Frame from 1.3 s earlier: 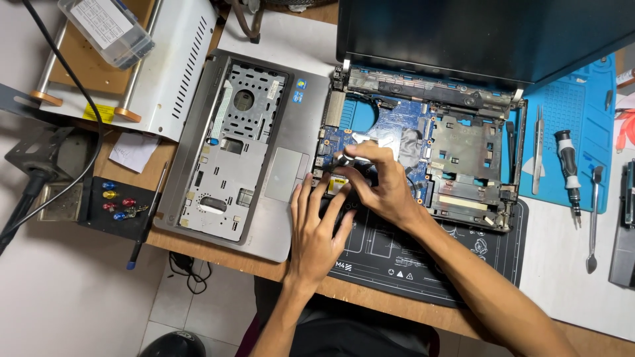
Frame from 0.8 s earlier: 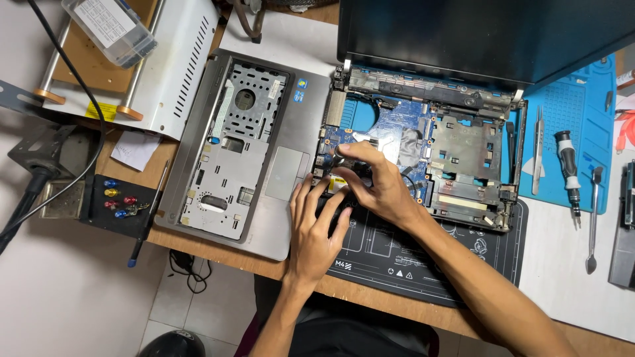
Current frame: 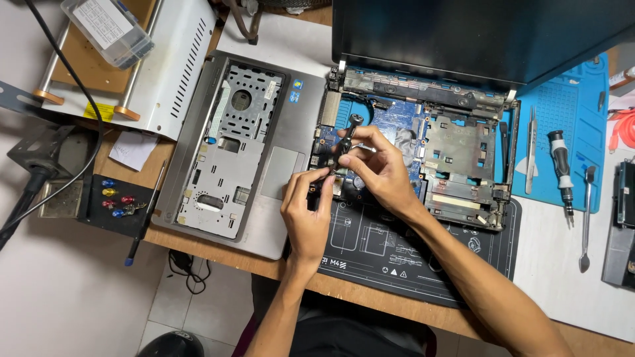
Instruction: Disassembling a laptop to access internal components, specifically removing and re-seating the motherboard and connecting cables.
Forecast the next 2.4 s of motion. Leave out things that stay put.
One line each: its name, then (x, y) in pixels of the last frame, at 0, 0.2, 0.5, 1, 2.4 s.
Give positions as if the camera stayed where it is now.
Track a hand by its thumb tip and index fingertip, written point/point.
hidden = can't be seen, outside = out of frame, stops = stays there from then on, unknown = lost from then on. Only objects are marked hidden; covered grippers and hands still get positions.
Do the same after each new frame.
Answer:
right hand: (341, 158)/(342, 130) (341, 160)/(343, 137) (343, 163)/(347, 145) (337, 163)/(345, 143) (354, 148)/(359, 132)

